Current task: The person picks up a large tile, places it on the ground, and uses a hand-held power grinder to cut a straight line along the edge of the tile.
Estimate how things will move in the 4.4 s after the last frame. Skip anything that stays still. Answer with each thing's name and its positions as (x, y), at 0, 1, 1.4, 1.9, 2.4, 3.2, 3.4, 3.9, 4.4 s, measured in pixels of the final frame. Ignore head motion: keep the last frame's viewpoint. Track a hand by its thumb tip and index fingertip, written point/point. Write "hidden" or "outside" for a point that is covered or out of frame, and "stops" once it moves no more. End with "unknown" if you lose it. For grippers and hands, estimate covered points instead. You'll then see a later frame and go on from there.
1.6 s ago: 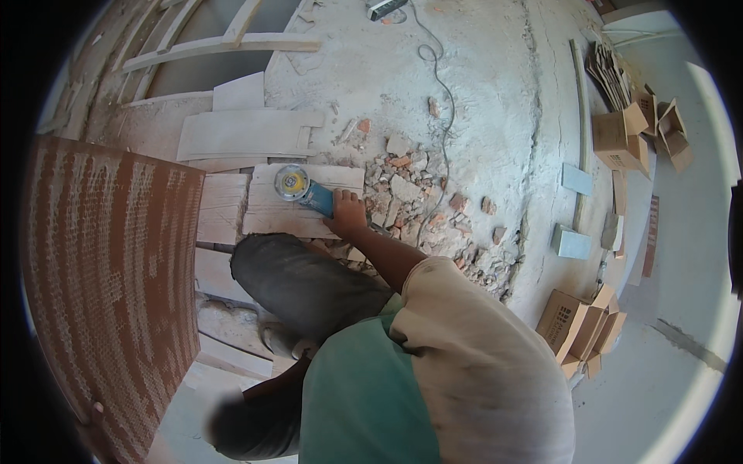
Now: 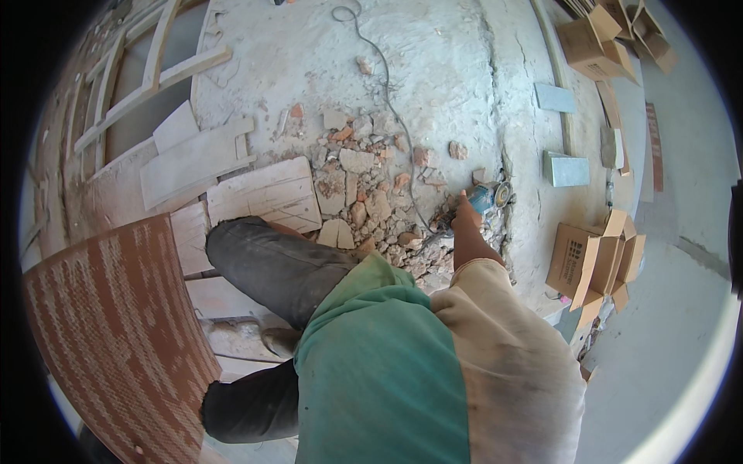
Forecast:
large square grey tile with brown back: (116, 336) (123, 342) (112, 348) (128, 390) (178, 416) (199, 373) (199, 375) (212, 387) (200, 374)
blue corded angle grinder: (478, 201) (468, 196) (463, 196) hidden hidden hidden hidden hidden hidden
left hand: (135, 444)/(128, 449) (146, 453)/(132, 455) (152, 454)/(138, 451) (192, 453)/(162, 460) outside (222, 411)/(237, 401) (225, 409)/(235, 400) (214, 413)/(229, 413) (175, 398)/(188, 402)
right hand: (463, 191)/(467, 210) (447, 184)/(456, 203) (389, 151)/(412, 151) (93, 313)/(106, 267) (84, 351)/(87, 328) (92, 338)/(105, 317) (92, 331)/(107, 309) (121, 285)/(137, 263) (209, 293)/(211, 265)

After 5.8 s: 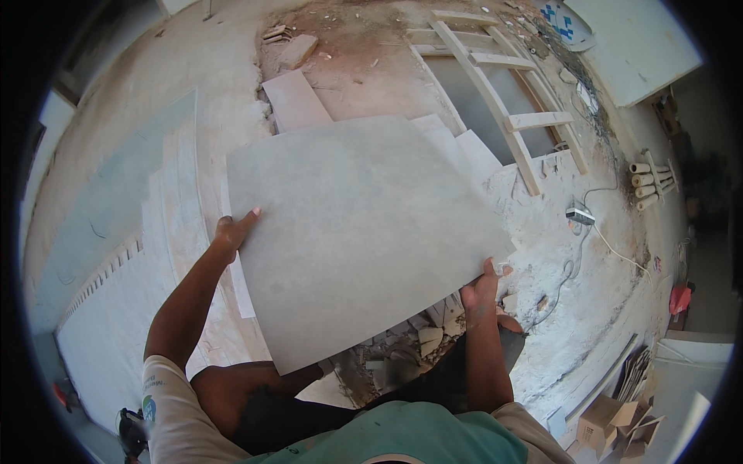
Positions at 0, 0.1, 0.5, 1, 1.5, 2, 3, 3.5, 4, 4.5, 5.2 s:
large square grey tile with brown back: (358, 226) (357, 226) (361, 222) (361, 214) (362, 211) (367, 215) (375, 202) stops
left hand: (260, 210)/(234, 223) (260, 202)/(233, 216) (264, 203)/(250, 219) (283, 226)/(271, 239) (287, 227)/(265, 239) (291, 251)/(268, 238) (243, 303)/(230, 283) unknown
right hand: (490, 256)/(478, 248) (484, 257)/(470, 250) (488, 247)/(474, 246) (468, 253)/(457, 263) (447, 261)/(453, 280) (412, 284)/(428, 275) (337, 246)/(352, 241) (395, 238)/(424, 223) (493, 266)/(517, 249) (485, 228)/(509, 212) (467, 202)/(474, 189)

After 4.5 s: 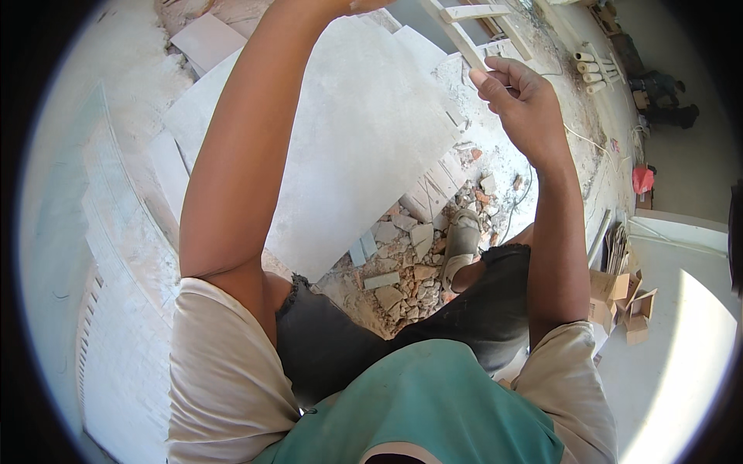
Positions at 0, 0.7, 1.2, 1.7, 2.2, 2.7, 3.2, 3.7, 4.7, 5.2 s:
blue corded angle grinder: hidden hidden hidden (515, 291) (515, 291) (504, 302) (562, 227) (497, 51) (444, 83) (477, 63)
left hand: outside (394, 161)/(359, 131) (384, 167)/(349, 136) (387, 151)/(356, 120) (374, 147)/(341, 115) (396, 152)/(363, 119) (412, 149)/(370, 123) (482, 59)/(459, 63) (466, 71)/(433, 72) (476, 107)/(457, 110)
right hand: (478, 79)/(492, 70) (427, 83)/(429, 72) (436, 78)/(439, 69) (555, 132)/(559, 128) (509, 327)/(502, 333) (480, 295)/(465, 310) (540, 231)/(543, 238) (507, 62)/(502, 52) (451, 108)/(442, 93) (469, 73)/(469, 74)

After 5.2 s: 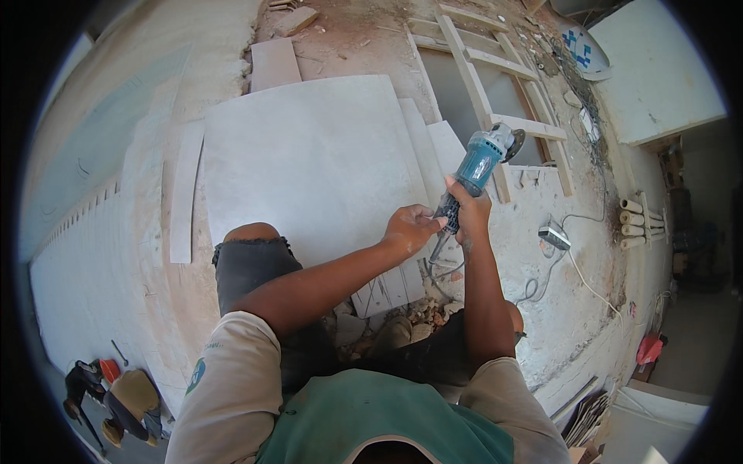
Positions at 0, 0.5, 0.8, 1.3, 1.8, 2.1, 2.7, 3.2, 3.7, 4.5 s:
blue corded angle grinder: (474, 174) (473, 174) (475, 171) (477, 174) (474, 176) (451, 149) (373, 91) (364, 91) stops
left hand: (445, 221)/(430, 218) (444, 220)/(430, 222) (447, 221)/(432, 222) (448, 220)/(433, 220) (349, 185)/(325, 170) (350, 188)/(326, 173) (348, 192)/(323, 177) unknown
right hand: (451, 180)/(456, 183) (451, 177)/(455, 182) (452, 179)/(456, 183) (456, 182)/(459, 184) (458, 189)/(461, 192) (435, 161)/(440, 164) (362, 103)/(371, 105) (354, 102)/(366, 102) stops

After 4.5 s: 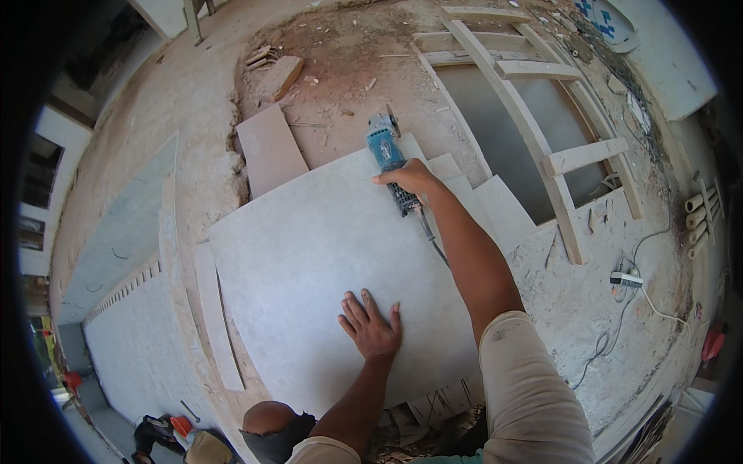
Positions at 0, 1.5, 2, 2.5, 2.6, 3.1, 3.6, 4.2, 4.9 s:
blue corded angle grinder: (390, 160) (393, 172) (395, 176) (398, 179) (397, 180) (401, 184) (403, 192) (406, 194) (407, 201)
right hand: (378, 183)/(399, 179) (384, 197)/(404, 189) (385, 201)/(405, 193) (388, 207)/(407, 197) (387, 208)/(405, 199) (390, 211)/(408, 202) (392, 220)/(412, 209) (396, 224)/(414, 215) (400, 232)/(415, 222)

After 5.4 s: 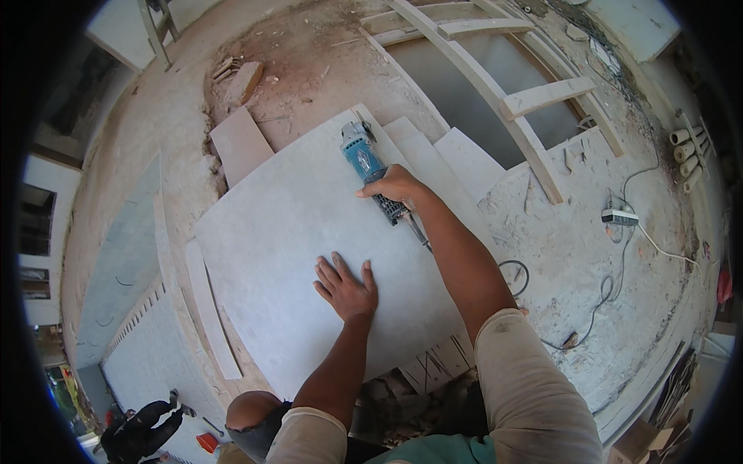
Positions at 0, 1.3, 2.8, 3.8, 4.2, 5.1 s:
blue corded angle grinder: (368, 167) (375, 180) (382, 190) (388, 198) (390, 199) (393, 203)
right hand: (363, 197)/(381, 188) (369, 211)/(390, 197) (378, 223)/(395, 209) (381, 229)/(404, 210) (384, 232)/(406, 213) (389, 236)/(409, 218)

